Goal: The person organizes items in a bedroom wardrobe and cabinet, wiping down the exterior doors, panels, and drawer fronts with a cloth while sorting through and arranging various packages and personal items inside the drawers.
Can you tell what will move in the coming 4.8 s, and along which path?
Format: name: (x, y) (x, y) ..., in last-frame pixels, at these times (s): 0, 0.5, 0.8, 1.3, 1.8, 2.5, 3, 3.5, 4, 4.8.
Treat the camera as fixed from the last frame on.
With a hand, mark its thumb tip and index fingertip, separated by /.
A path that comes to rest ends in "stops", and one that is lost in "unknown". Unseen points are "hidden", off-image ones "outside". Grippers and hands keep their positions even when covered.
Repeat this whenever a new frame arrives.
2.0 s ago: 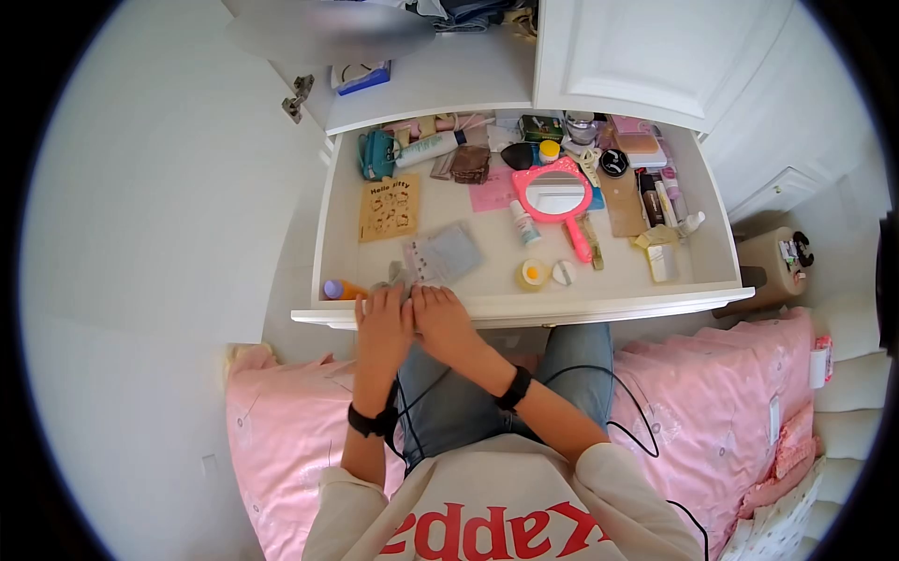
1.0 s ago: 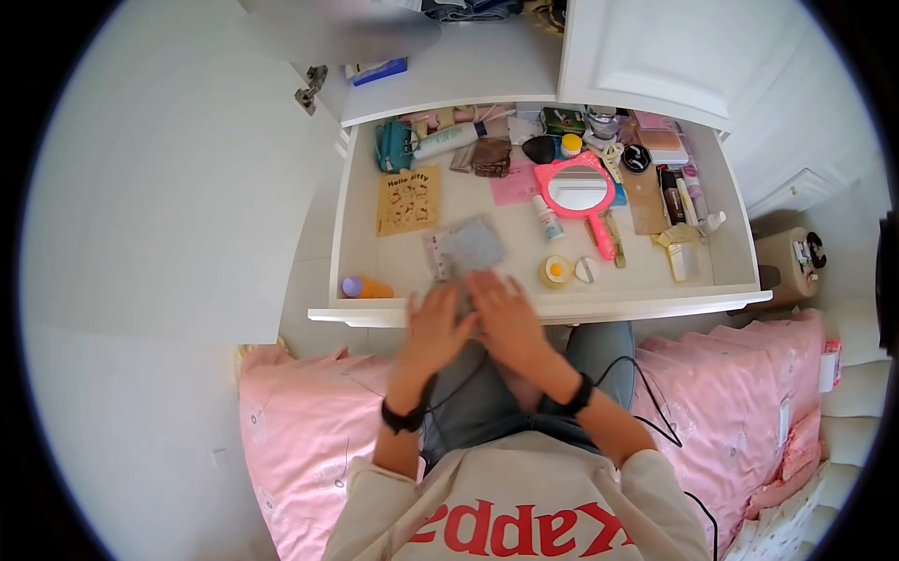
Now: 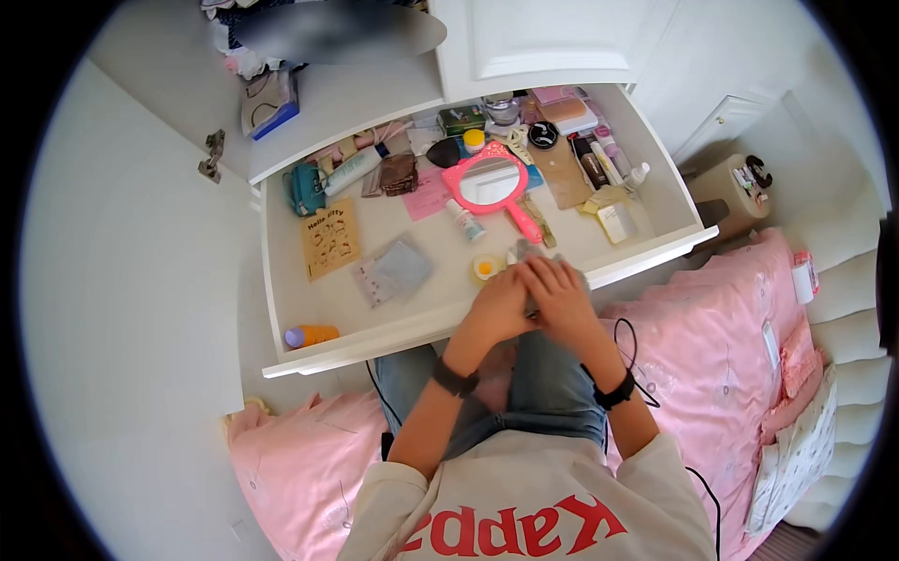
gray cleaning cloth: (535, 273) (451, 314) (447, 315) (446, 291) (435, 263) (423, 249) (422, 250) (412, 249) (422, 263) (443, 293)
teal zippered pouch: (305, 188) (305, 188) (305, 188) (305, 188) (305, 188) (305, 188) (305, 188) (305, 188) (304, 190) (331, 195)
gray translucent packet: (402, 265) (402, 265) (399, 265) (416, 265) (397, 178) (398, 161) (398, 173) stops
clear pink eyelash case: (374, 280) (374, 280) (376, 283) (394, 289) (418, 203) stops
left hand: (540, 321)/(534, 269) (401, 331)/(402, 298) (395, 262)/(375, 234) (405, 274)/(387, 253) (390, 177)/(388, 180) (376, 157)/(379, 162) (381, 175)/(348, 175) (318, 209)/(303, 200) (313, 198)/(287, 199) (320, 206)/(312, 207)
right hand: (537, 316)/(527, 266) (428, 340)/(406, 297) (429, 341)/(410, 298) (432, 340)/(411, 298) (431, 323)/(413, 296) (428, 322)/(412, 294) (428, 322)/(412, 294) (429, 331)/(410, 292) unknown

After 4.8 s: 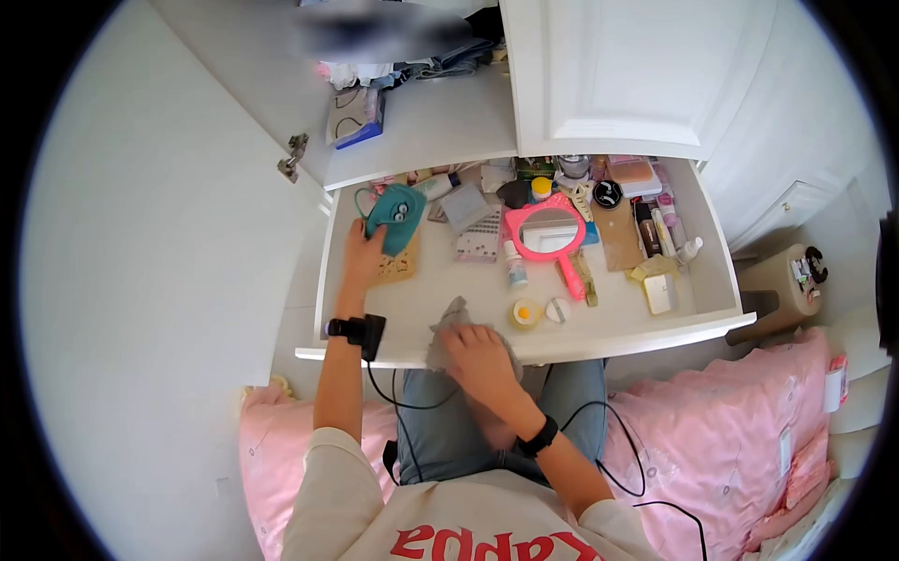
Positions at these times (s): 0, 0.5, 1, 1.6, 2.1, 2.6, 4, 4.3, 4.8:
gray cleaning cloth: (461, 337) (443, 391) (471, 413) stops
teal zippered pouch: (396, 217) (443, 295) (482, 301) (496, 338) (497, 331) (498, 356) (477, 381) (480, 383) (450, 381)
left hand: (384, 226)/(377, 224) (428, 304)/(407, 263) (446, 292)/(421, 266) (503, 357)/(483, 300) (495, 365)/(501, 325) (480, 381)/(467, 338) (472, 367)/(448, 318) (481, 351)/(488, 321) (450, 338)/(449, 340)
right hand: (453, 368)/(447, 330) (467, 369)/(467, 339) (515, 341)/(520, 317) (502, 340)/(506, 330) (515, 338)/(521, 317) (567, 323)/(582, 305) (525, 318)/(528, 305) (512, 325)/(512, 314) (486, 342)/(478, 329)

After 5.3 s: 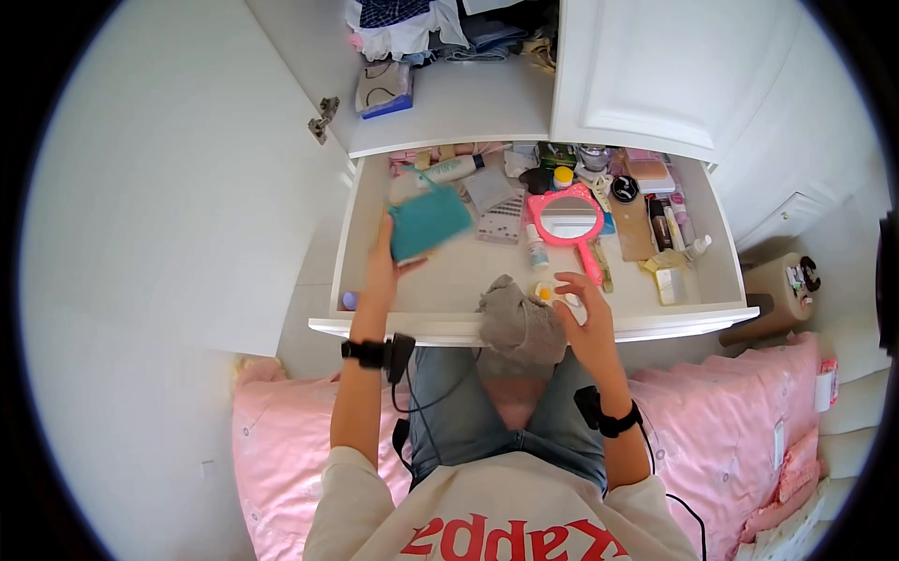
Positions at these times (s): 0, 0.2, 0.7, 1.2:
gray cleaning cloth: (518, 323) (514, 316) (519, 279) (434, 295)
teal zippered pouch: (428, 222) (391, 203) (404, 190) (427, 167)
left hand: (392, 217)/(407, 225) (386, 203)/(389, 217) (412, 193)/(376, 205) (449, 205)/(449, 186)
right hand: (556, 305)/(561, 281) (545, 315)/(550, 292) (517, 322)/(527, 282) (430, 337)/(435, 295)

